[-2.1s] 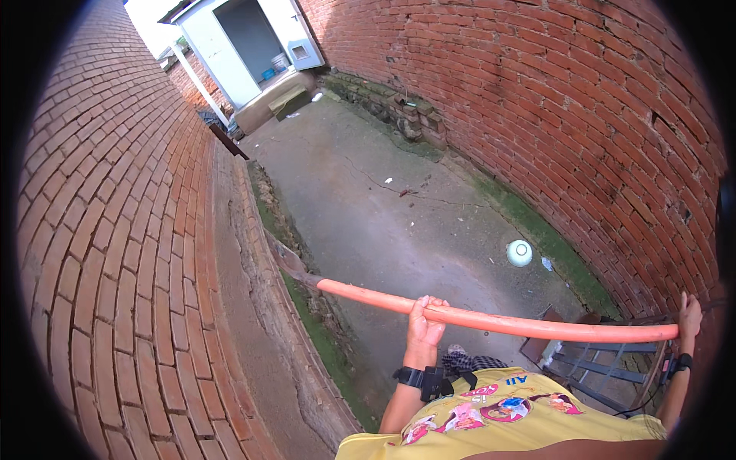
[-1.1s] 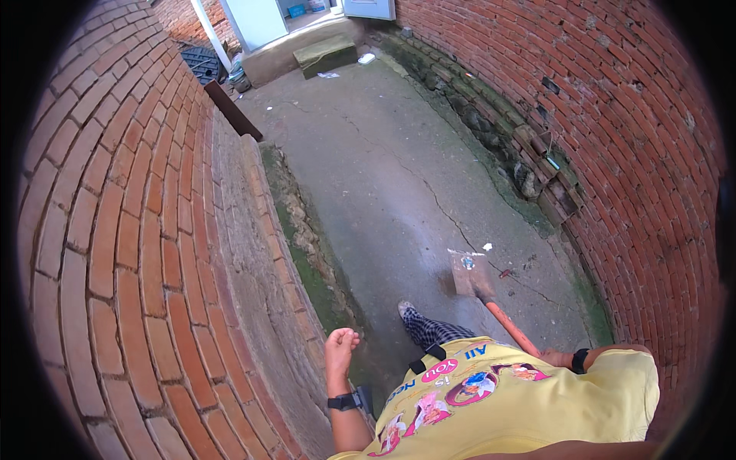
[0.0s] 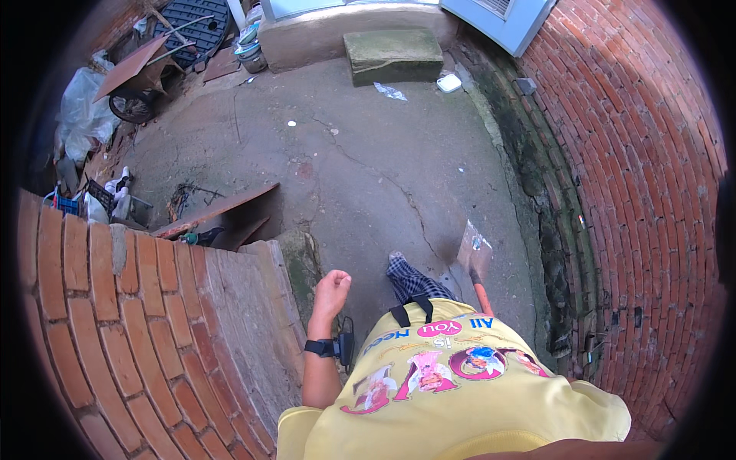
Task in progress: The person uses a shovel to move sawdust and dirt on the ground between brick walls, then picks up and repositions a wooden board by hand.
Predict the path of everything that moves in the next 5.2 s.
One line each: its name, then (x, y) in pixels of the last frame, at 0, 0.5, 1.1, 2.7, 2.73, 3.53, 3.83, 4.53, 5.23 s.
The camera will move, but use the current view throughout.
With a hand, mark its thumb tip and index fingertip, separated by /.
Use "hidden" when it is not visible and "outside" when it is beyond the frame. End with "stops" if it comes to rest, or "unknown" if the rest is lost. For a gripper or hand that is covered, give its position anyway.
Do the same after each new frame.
shovel with orange handle: (484, 300) (498, 299) (508, 319) (405, 259) (405, 259) (385, 230) (380, 239) (396, 275) (402, 298)
square white board: hidden hidden hidden hidden hidden hidden hidden (312, 198) (302, 221)
small yellow plastic piece: hidden hidden hidden (278, 132) (278, 132) (291, 162) (304, 184) (334, 234) (338, 260)
left hand: (347, 278)/(346, 277) (357, 323)/(356, 322) (397, 319)/(397, 319) (441, 272)/(440, 279) (440, 270)/(439, 278) (426, 245)/(423, 252) (419, 250)/(417, 256) (407, 271)/(409, 278) (419, 296)/(418, 299)
right hand: (498, 341)/(498, 347) (528, 356)/(524, 361) (529, 371)/(529, 371) (548, 389)/(556, 377) (547, 388)/(555, 376) (532, 367)/(540, 350) (532, 364)/(537, 349) (582, 408)/(590, 396) (579, 402)/(584, 392)

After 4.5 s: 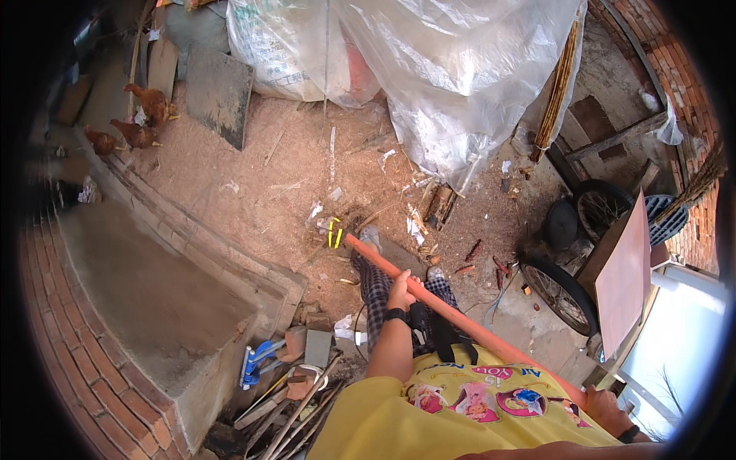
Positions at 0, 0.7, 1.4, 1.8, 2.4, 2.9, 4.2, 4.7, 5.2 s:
shovel with orange handle: (397, 275) (402, 297) (403, 299) (310, 233) (295, 241) (319, 242) (481, 311) (452, 263) (490, 329)
square white board: (313, 198) (302, 220) (276, 205) (214, 103) (222, 144) stops
small yellow plastic piece: (335, 233) (332, 256) (299, 223) (217, 137) (290, 201) stops
left hand: (408, 271)/(409, 278) (419, 295)/(418, 299) (414, 292)/(412, 297) (328, 229)/(324, 234) (315, 235)/(311, 239) (341, 239)/(336, 243) (484, 310)/(481, 313) (438, 256)/(435, 259) (501, 331)/(499, 333)
right hand: (582, 409)/(590, 397) (578, 402)/(584, 393) (580, 384)/(584, 377) (504, 387)/(506, 377) (506, 375)/(503, 362) (512, 383)/(512, 373) (585, 443)/(590, 439) (568, 426)/(573, 419) (618, 427)/(622, 422)

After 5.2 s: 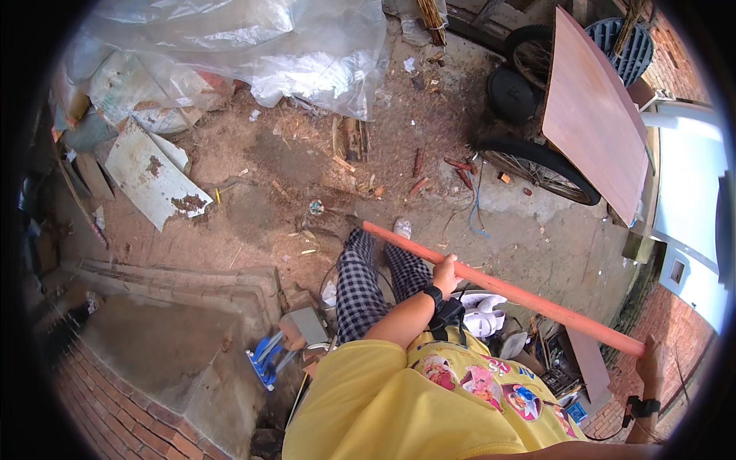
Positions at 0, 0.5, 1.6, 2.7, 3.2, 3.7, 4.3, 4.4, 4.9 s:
shovel with orange handle: (428, 255) (371, 231) (357, 216) (373, 221) (439, 239) (337, 272) (417, 232) (460, 227) (430, 257)
left hand: (451, 254)/(452, 257) (390, 227)/(389, 232) (366, 208)/(364, 212) (412, 216)/(412, 220) (479, 232)/(483, 232) (356, 257)/(359, 259) (457, 215)/(460, 219) (501, 215)/(504, 216) (465, 244)/(467, 244)
right hand: (642, 356)/(645, 348) (568, 380)/(572, 374) (519, 386)/(528, 380) (597, 352)/(601, 347) (685, 291)/(687, 285) (568, 317)/(573, 306) (666, 249)/(666, 243) (695, 239)/(693, 231) (646, 252)/(645, 245)

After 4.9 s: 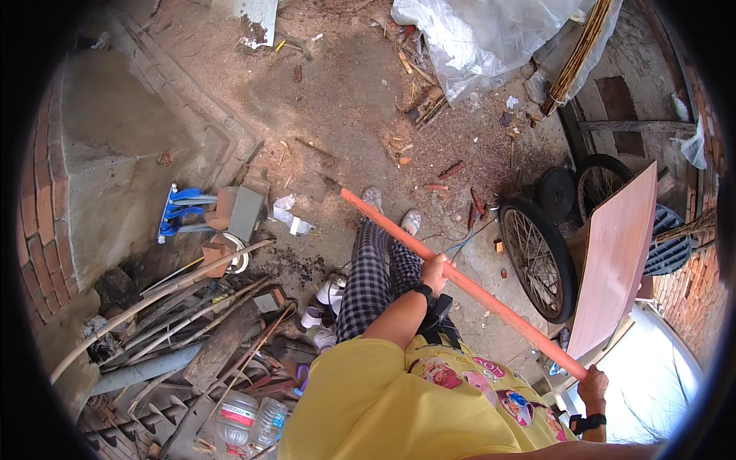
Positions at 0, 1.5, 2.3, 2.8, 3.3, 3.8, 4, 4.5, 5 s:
shovel with orange handle: (408, 240) (390, 226) (277, 101) (230, 43) (223, 50) (219, 47) (209, 53) (208, 27) (217, 36)
square white board: (248, 14) (248, 14) (248, 14) (248, 14) (248, 14) (248, 14) (248, 14) (248, 14) outside
left hand: (446, 256)/(446, 257) (423, 244)/(421, 246) (324, 113)/(324, 120) (285, 53)/(284, 60) (263, 57)/(261, 62) (247, 53)/(244, 57) (243, 60)/(241, 64) (218, 19)/(221, 23) (230, 23)/(233, 26)
right hand: (585, 381)/(588, 376) (547, 402)/(551, 398) (503, 302)/(518, 290) (383, 74)/(414, 71) (422, 46)/(465, 59) outside outside/(440, 13) outside outside

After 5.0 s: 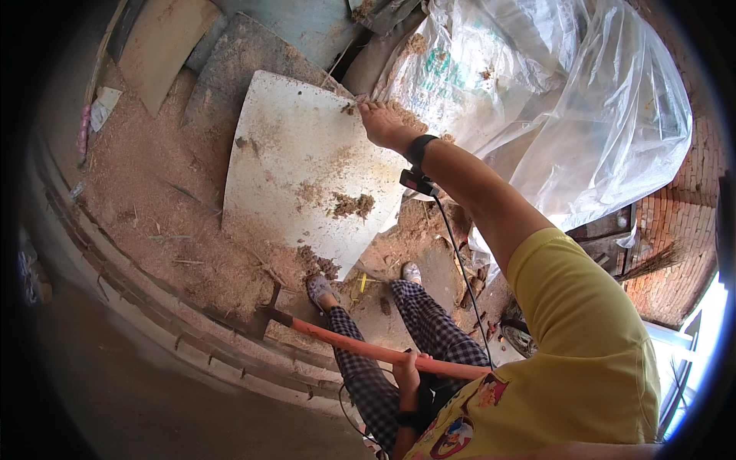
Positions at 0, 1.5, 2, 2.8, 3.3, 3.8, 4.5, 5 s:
shovel with orange handle: (366, 350) (397, 361) (388, 347) (372, 351) (389, 355) (390, 356) (374, 345) (356, 338)
square white board: (311, 170) (489, 246) (503, 225) stops
broken white board piece: (391, 216) (391, 216) (391, 216) (327, 215) (434, 211) (470, 257) (465, 248) (465, 248)
long wooden stick: hidden (291, 271) (291, 271) (291, 271) (291, 271) (291, 271) (291, 271) (262, 267)
left hand: (411, 352)/(415, 353) (383, 344)/(383, 349) (401, 340)/(400, 344) (413, 351)/(413, 354) (398, 347)/(397, 352) (389, 343)/(389, 347) (413, 348)/(415, 351) (423, 343)/(424, 343)
right hand: (366, 122)/(360, 113) (556, 256)/(561, 256) (495, 198)/(493, 193) (373, 192)/(379, 191) (528, 234)/(533, 231) (522, 265)/(524, 264) (380, 266)/(379, 258) (352, 270)/(351, 264)

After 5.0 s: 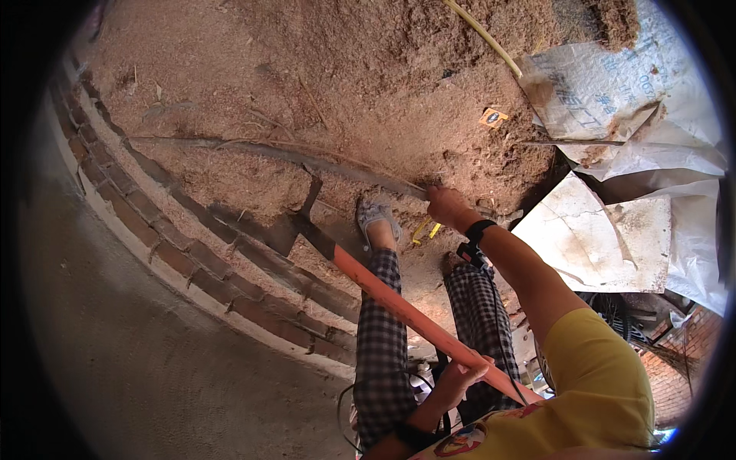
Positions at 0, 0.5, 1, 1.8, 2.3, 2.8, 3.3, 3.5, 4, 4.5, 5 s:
shovel with orange handle: (403, 310) (433, 327) (462, 336) (439, 360) (442, 315) (448, 344) (433, 367) (442, 363) (461, 353) (446, 366) (519, 430)
long wooden stick: (305, 159) (468, 169) hidden hidden hidden hidden hidden hidden hidden hidden hidden
dark gray square board: outside outside outside outside outside outside (670, 188) (616, 265) (603, 292) stops
left hand: (485, 364)/(483, 360) (476, 345)/(474, 339) (491, 332)/(488, 327) (507, 387)/(507, 381) (543, 374)/(545, 372) (520, 385)/(520, 376) (479, 385)/(480, 380) (474, 372)/(472, 369) (474, 343)/(469, 346) (456, 356)/(450, 351) (500, 363)/(487, 359)
right hand: (435, 203)/(435, 193) (598, 300)/(605, 287) unknown

